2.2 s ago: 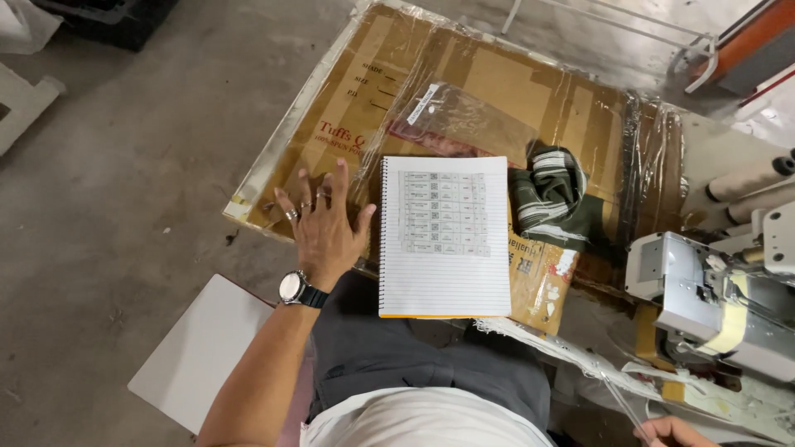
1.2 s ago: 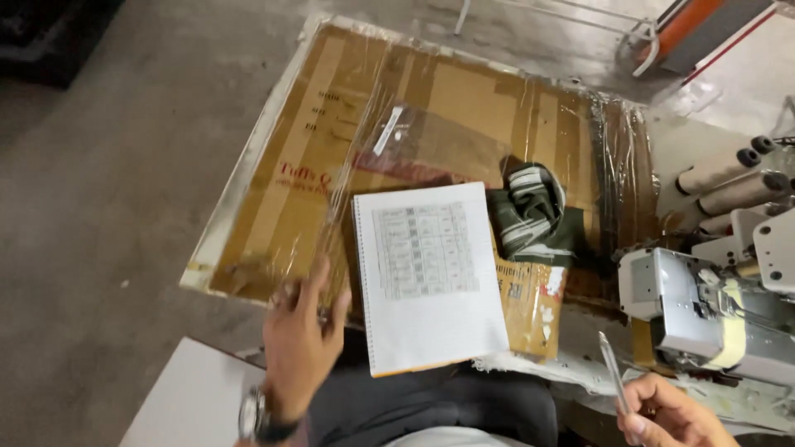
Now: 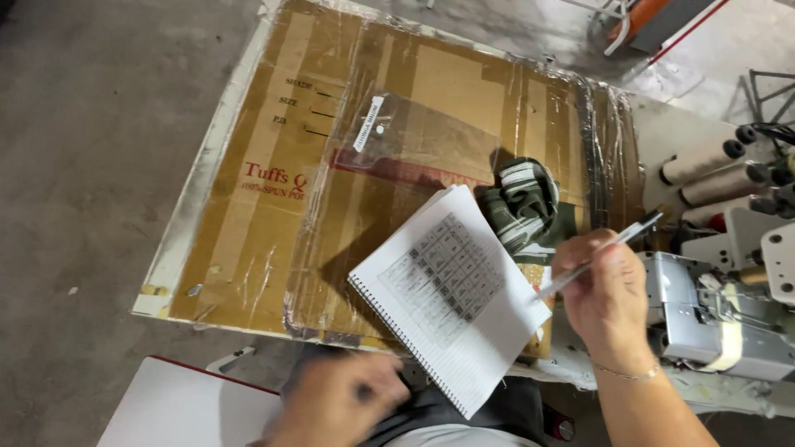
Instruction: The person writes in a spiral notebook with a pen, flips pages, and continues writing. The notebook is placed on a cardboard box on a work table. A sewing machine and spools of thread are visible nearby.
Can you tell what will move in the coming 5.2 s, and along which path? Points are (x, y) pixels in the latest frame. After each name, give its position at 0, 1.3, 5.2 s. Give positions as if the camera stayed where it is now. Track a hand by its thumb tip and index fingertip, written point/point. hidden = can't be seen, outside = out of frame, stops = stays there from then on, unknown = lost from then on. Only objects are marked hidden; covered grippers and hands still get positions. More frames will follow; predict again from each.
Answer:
clear ballpoint pen: (596, 258) (478, 244) hidden
left hand: (405, 384)/(400, 374) (370, 270)/(359, 246) unknown
right hand: (595, 252)/(572, 253) (436, 237)/(441, 231) unknown

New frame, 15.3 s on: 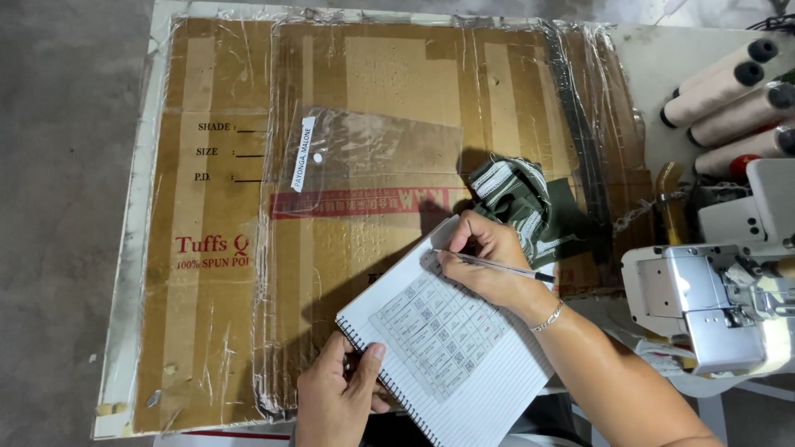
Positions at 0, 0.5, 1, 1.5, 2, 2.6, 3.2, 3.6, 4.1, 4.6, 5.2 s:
white spiral notebook: (445, 338) (445, 338) (445, 335) (447, 336) (448, 338) (451, 345) (458, 362) (468, 360) (470, 346) outside (395, 430)
clear ballpoint pen: (494, 264) (492, 268) (494, 265) (505, 254) (575, 345) (548, 421) outside (595, 436) (641, 379) outside (518, 440)
left hand: (379, 349)/(372, 358) (379, 348)/(375, 348) (381, 349)/(376, 351) (381, 348)/(374, 354) (378, 347)/(372, 354) (387, 382)/(348, 341) (385, 399)/(326, 350) (384, 421)/(319, 371) (382, 435)/(315, 388) outside outside/(193, 432)
right hand: (442, 254)/(461, 255) (441, 255)/(460, 256) (443, 253)/(461, 255) (453, 245)/(473, 248) (522, 303)/(511, 288) (505, 434)/(525, 363) (516, 438)/(524, 396) (540, 435)/(566, 371) (577, 374)/(578, 341) outside (498, 425)/(486, 411)

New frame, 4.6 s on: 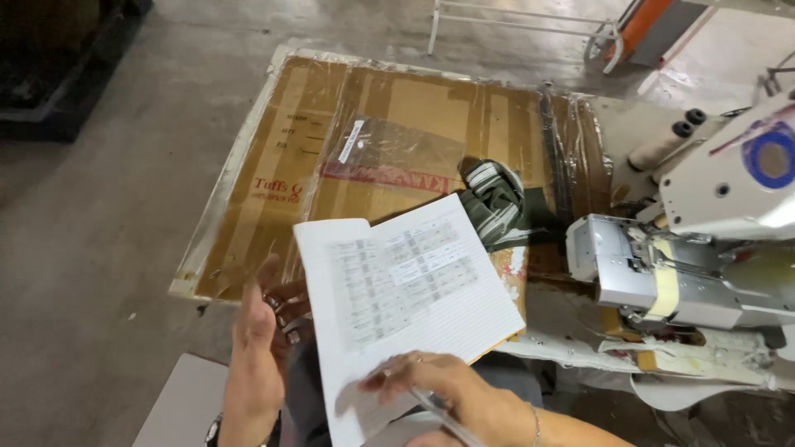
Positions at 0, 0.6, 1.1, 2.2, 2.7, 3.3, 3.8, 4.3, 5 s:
white spiral notebook: (404, 304) (377, 323) (384, 317) (434, 274) (421, 272) (406, 270) stops
clear ballpoint pen: (445, 418) (474, 368) (477, 372) (546, 330) (531, 295) (418, 235) (429, 223) (431, 225) (425, 228)
left hand: (265, 303)/(282, 250) (286, 319)/(243, 278) (281, 317)/(256, 291) (370, 253)/(371, 253) (362, 244)/(341, 223) (352, 255)/(341, 224) stops
right hand: (409, 439)/(388, 393) (461, 361)/(450, 334) (460, 365)/(451, 335) (505, 314)/(506, 305) (496, 259)/(482, 251) (382, 235)/(384, 229) (396, 227)/(402, 219) (392, 227)/(403, 222) (390, 229)/(400, 225)

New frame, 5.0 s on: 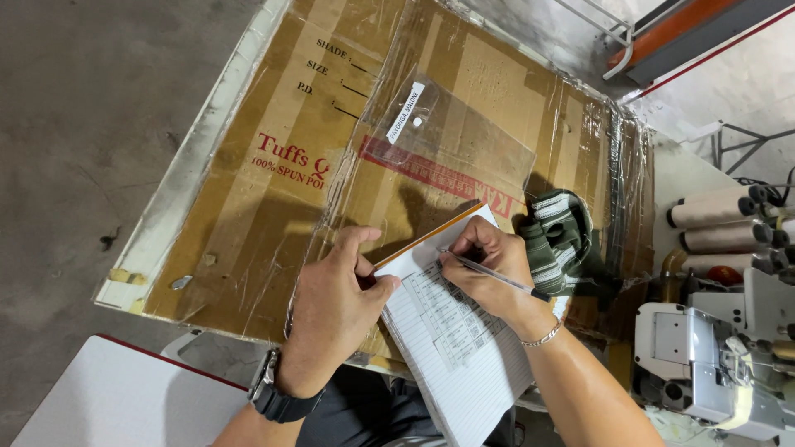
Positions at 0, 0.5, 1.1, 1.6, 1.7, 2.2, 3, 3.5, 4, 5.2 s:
clear ballpoint pen: (496, 274) (495, 274) (505, 263) (504, 264) (516, 258) (512, 261) (503, 266) (508, 262) (502, 264) (509, 259)
right hand: (442, 257)/(463, 260) (442, 256)/(462, 259) (446, 248)/(469, 250) (451, 254)/(471, 253) (452, 249)/(477, 250) (457, 245)/(480, 247) (455, 253)/(472, 252) (454, 247)/(476, 247) (456, 250)/(474, 250) (461, 245)/(479, 247)

